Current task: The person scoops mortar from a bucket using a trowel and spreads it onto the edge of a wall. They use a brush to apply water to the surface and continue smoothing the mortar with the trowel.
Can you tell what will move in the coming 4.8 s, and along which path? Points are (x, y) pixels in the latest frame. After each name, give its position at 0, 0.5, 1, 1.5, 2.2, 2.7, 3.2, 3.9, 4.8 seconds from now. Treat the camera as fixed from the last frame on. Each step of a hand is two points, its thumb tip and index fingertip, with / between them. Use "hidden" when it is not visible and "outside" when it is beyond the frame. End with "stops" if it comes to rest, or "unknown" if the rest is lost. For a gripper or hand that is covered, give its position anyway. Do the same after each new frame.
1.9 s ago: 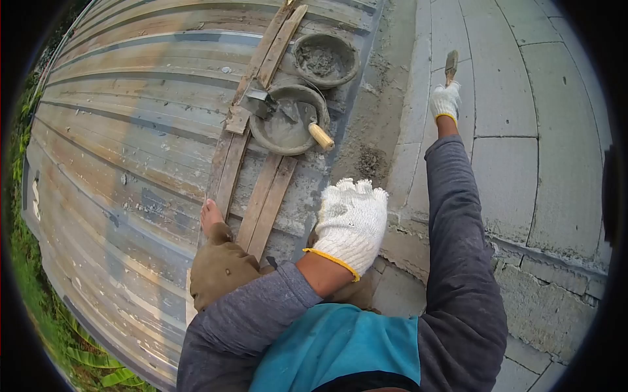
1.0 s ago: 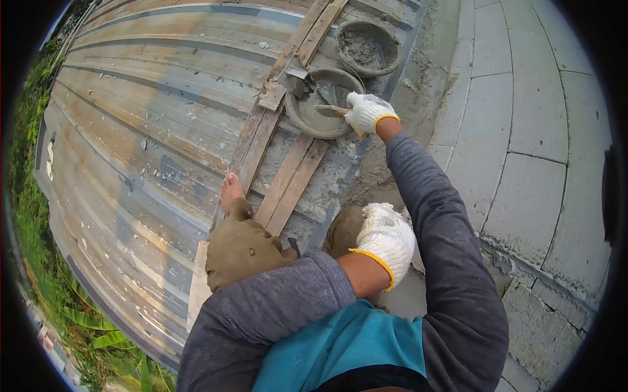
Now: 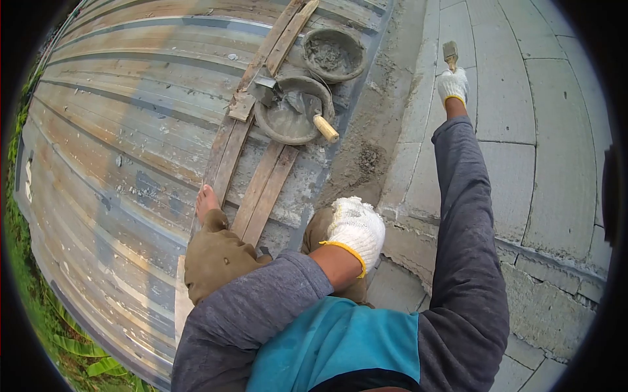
paintbrush with orange-tipped handle: (451, 59) (459, 83) (446, 100) (296, 119) (300, 126) stops
trowel with wooden handle: (317, 117) (317, 117) (317, 117) (317, 117) (344, 53) (330, 62) (336, 60) (395, 169) (379, 181)
left hand: (365, 232)/(365, 223) (368, 234)/(367, 224) (368, 252)/(368, 241) (364, 257)/(364, 246) (365, 247)/(366, 235) (351, 227)/(351, 219) (352, 225)/(353, 216) (367, 255)/(367, 246) (359, 250)/(358, 242)
right hand: (450, 66)/(456, 67) (450, 95)/(458, 93) (435, 116)/(443, 119) (311, 125)/(316, 115) (354, 60)/(357, 59) (338, 63)/(337, 71) (346, 71)/(345, 75) (397, 188)/(398, 183) (367, 204)/(374, 191)

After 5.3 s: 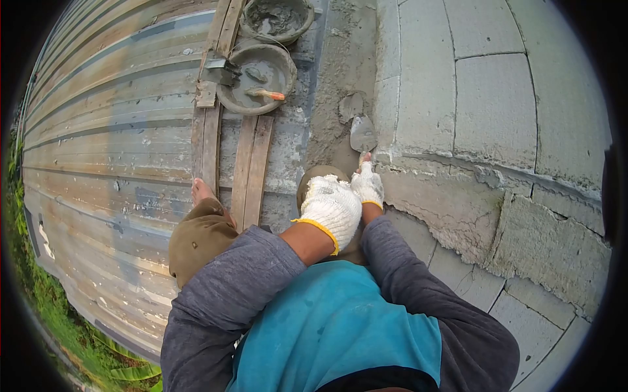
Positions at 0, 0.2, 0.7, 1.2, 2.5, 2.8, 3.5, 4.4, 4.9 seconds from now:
trowel with wooden handle: (364, 143) (363, 139) (357, 117) (365, 148) (308, 61) (290, 20) (276, 23) (313, 18) (391, 144)
left hand: (345, 210)/(342, 201) (346, 213)/(344, 202) (343, 215)/(340, 202) (342, 217)/(340, 205) (349, 213)/(350, 198) (344, 195)/(347, 182) (320, 171)/(319, 164) (331, 177)/(332, 169) (358, 208)/(356, 197)
right hand: (360, 161)/(363, 159) (361, 174)/(369, 154) (359, 128)/(356, 147) (358, 171)/(367, 156) (314, 93)/(324, 76) (308, 15)/(311, 12) (276, 28)/(279, 32) (313, 38)/(326, 35) (355, 169)/(366, 164)

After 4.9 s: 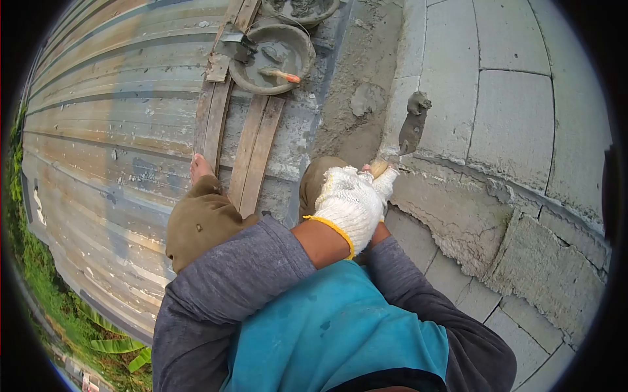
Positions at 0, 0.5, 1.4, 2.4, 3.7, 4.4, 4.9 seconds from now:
trowel with wooden handle: (404, 143) (377, 137) (368, 168) (340, 45) (303, 4) (396, 121) (385, 131)
left hand: (367, 204)/(366, 192) (298, 108)/(288, 89) (300, 117)/(286, 101) outside (206, 7)/(208, 12) outside (195, 4)/outside
right hand: (364, 163)/(375, 160) (367, 161)/(373, 161) (366, 189)/(370, 186) (347, 76)/(357, 67) (310, 1)/(312, 12) (370, 153)/(387, 145) (369, 159)/(382, 151)

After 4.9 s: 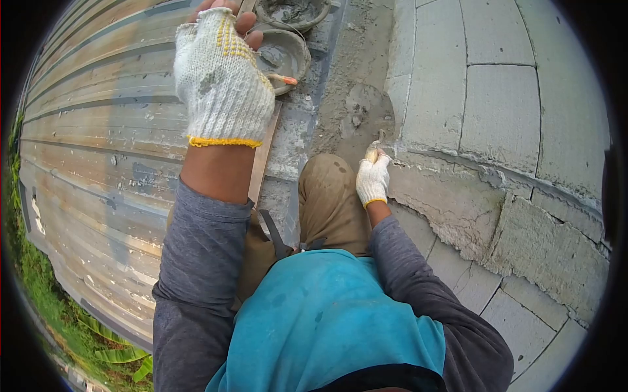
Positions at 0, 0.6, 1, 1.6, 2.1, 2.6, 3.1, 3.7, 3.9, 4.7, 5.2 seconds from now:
trowel with wooden handle: (380, 127) (374, 115) (350, 139) (350, 160) (359, 129) (359, 128) (358, 148) (350, 164) (364, 150) (300, 15) (286, 3)
left hand: (210, 8)/(214, 1) (208, 24)/(200, 20) (238, 76)/(219, 61) (180, 123)/(168, 110) (160, 137)/(147, 122) (162, 144)/(149, 129) (154, 143)/(140, 128) (156, 138)/(145, 122) (157, 122)/(147, 106) (304, 75)/(290, 59) (330, 153)/(329, 134)
right hand: (365, 154)/(377, 147) (368, 140)/(382, 125) (337, 165)/(346, 145) (330, 182)/(343, 164) (341, 147)/(352, 134) (343, 152)/(353, 136) (340, 164)/(351, 154) (341, 185)/(350, 170) (348, 174)/(368, 160) (317, 15)/(323, 11) (298, 2)/(301, 1)

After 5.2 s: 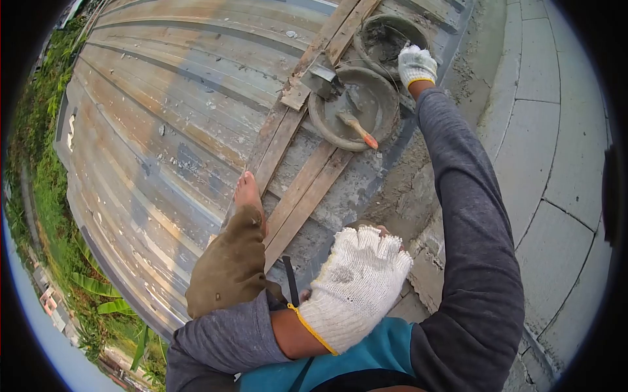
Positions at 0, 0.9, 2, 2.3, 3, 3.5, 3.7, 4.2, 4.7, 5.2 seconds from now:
trowel with wooden handle: (394, 47) (402, 62) (430, 75) (481, 104) (485, 93) (480, 91) (482, 90) (471, 110) (480, 98) (477, 85)
left hand: (387, 277)/(395, 256) (401, 271)/(399, 255) (407, 261)/(414, 243) (410, 268)/(422, 247) (410, 242)/(420, 222) (412, 233)/(422, 213) (409, 231)/(418, 211) (404, 251)/(417, 229) (407, 256)/(421, 234) (403, 234)/(411, 212)
right hand: (407, 51)/(410, 51) (413, 65)/(422, 67) (439, 96)/(433, 97) (472, 114)/(474, 117) (478, 103)/(486, 103) (474, 100)/(479, 100) (477, 96)/(481, 100) (458, 110)/(454, 119) (474, 104)/(473, 110) (474, 86)/(475, 99)

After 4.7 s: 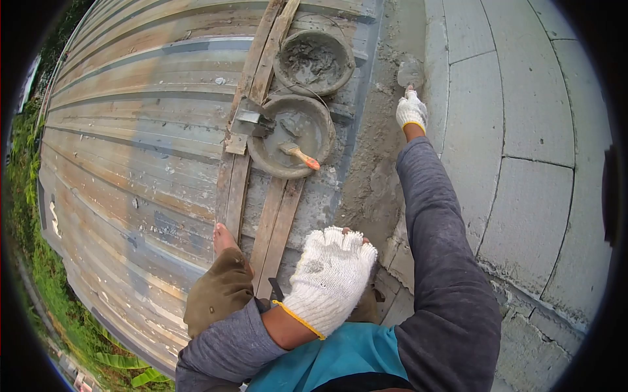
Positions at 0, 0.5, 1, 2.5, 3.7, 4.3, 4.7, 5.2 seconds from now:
trowel with wooden handle: (410, 79) (407, 66) (411, 69) (406, 63) (407, 67) (406, 107) (402, 67) (404, 79)
left hand: (355, 270)/(364, 246) (347, 251)/(350, 229) (347, 257)/(351, 229) (342, 254)/(346, 225) (346, 264)/(351, 236) (350, 266)/(359, 238) (345, 258)/(350, 233) (338, 251)/(344, 224)
right hand: (405, 88)/(408, 93) (403, 68)/(409, 80) (394, 90)/(396, 81) (402, 67)/(409, 71) (399, 73)/(404, 81) (405, 111)/(398, 117) (398, 74)/(405, 79) (399, 82)/(399, 88)

